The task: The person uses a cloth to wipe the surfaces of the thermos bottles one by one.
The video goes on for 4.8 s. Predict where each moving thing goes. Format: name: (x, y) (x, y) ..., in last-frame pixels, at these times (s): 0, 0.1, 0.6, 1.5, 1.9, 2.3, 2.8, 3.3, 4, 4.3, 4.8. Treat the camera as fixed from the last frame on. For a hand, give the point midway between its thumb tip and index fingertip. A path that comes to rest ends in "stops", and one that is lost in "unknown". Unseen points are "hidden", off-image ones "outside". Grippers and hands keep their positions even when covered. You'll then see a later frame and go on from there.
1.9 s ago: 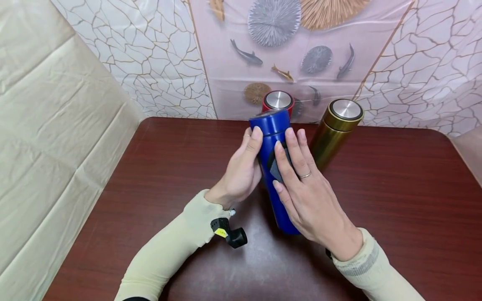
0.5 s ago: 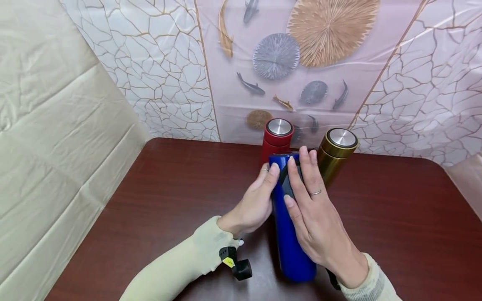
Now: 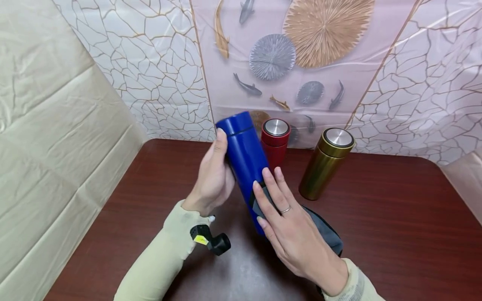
blue thermos bottle: (251, 171) (246, 167) (234, 159) (286, 217) (289, 221) (271, 195) (247, 164) (234, 158) (238, 157) stops
gray and yellow cloth: (320, 228) (319, 227) (317, 225) (285, 187) (289, 187) (271, 199) (322, 227) (320, 227) (277, 211) (281, 208) (270, 205)
left hand: (237, 127) (231, 124) (215, 118) (284, 163) (288, 168) (264, 145) (232, 126) (213, 117) (221, 120) (222, 125) (222, 125)
right hand: (262, 201) (260, 203) (255, 206) (291, 180) (293, 179) (274, 192) (259, 204) (258, 205) (274, 201) (281, 200) (274, 195)

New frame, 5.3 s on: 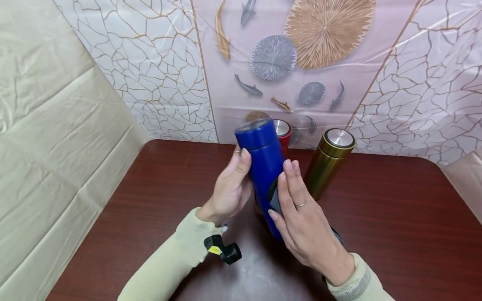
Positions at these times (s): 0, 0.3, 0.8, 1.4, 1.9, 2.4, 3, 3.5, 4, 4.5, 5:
blue thermos bottle: (267, 177) (285, 203) (293, 216) (272, 186) (238, 161) (261, 175) (292, 222) (294, 219) stops
gray and yellow cloth: (275, 201) (293, 192) (287, 197) (279, 202) (316, 226) (325, 232) (299, 191) (308, 191) (316, 191) (324, 208) (312, 190)
left hand: (258, 139) (280, 158) (299, 176) (267, 144) (222, 122) (252, 134) (297, 174) (297, 175) (297, 173) (294, 169) (297, 173)
right hand: (280, 193) (296, 185) unknown

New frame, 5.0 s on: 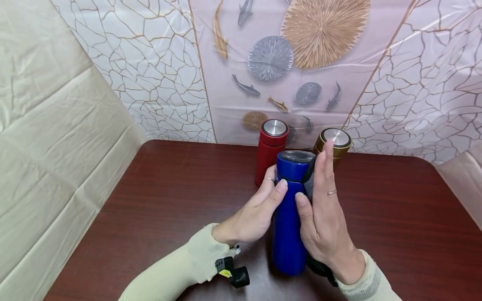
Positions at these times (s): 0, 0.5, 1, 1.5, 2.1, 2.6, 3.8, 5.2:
blue thermos bottle: (291, 215) (268, 183) (235, 157) (268, 185) (292, 219) (285, 200) (276, 195) (277, 190)
gray and yellow cloth: (309, 188) (329, 238) (311, 225) (269, 199) (303, 184) (307, 225) (308, 231) (309, 231)
left hand: (294, 171) (258, 141) (219, 122) (263, 145) (295, 175) (293, 172) (301, 182) (301, 179)
right hand: (311, 173) (273, 198) (253, 212) (272, 195) (307, 175) (324, 162) (302, 180) (308, 179)

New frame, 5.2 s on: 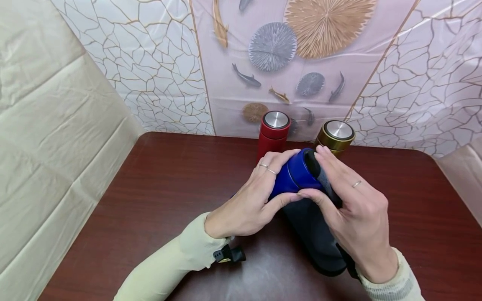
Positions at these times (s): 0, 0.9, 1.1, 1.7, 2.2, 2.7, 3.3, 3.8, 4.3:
blue thermos bottle: (279, 184) (277, 185) (277, 187) (278, 185) (278, 184) (276, 187) (280, 185) (275, 171) (257, 143)
gray and yellow cloth: (313, 226) (314, 228) (315, 230) (317, 231) (316, 231) (316, 233) (314, 227) (326, 210) (330, 207)
left hand: (304, 172) (305, 176) (306, 178) (305, 176) (306, 175) (306, 178) (306, 176) (274, 150) (230, 116)
right hand: (312, 173) (311, 179) (308, 180) (309, 183) (312, 177) (309, 181) (311, 181) (351, 159) (368, 155)

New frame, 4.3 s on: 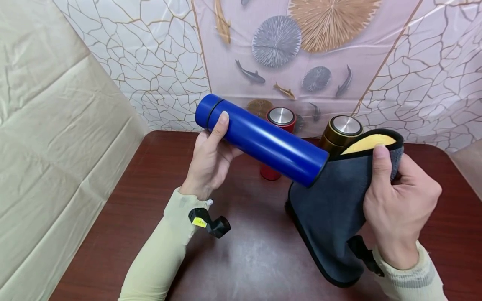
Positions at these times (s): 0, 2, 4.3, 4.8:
blue thermos bottle: (262, 140) (282, 141) stops
gray and yellow cloth: (337, 205) (323, 211) hidden hidden
left hand: (234, 114) (247, 129) stops
right hand: (377, 151) (337, 170) unknown

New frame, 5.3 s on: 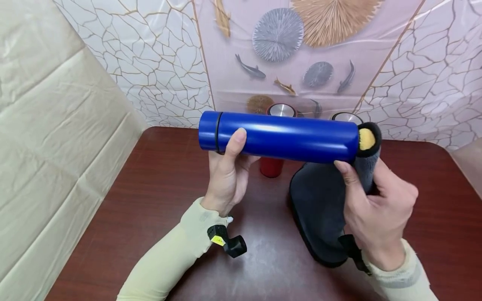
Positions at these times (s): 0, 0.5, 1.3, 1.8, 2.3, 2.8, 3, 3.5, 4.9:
blue thermos bottle: (279, 138) (240, 123) (221, 130) (222, 140) stops
gray and yellow cloth: (327, 202) (332, 200) (342, 198) (344, 197) (344, 199) (349, 197) (350, 197) (353, 196) (354, 186)
left hand: (242, 127) (217, 111) (224, 117) (227, 125) (228, 126) (230, 114) (260, 126) (276, 132) (279, 139)
right hand: (346, 159) (359, 157) (376, 153) (377, 153) (376, 153) (383, 143) (382, 144) (385, 143) (406, 135)

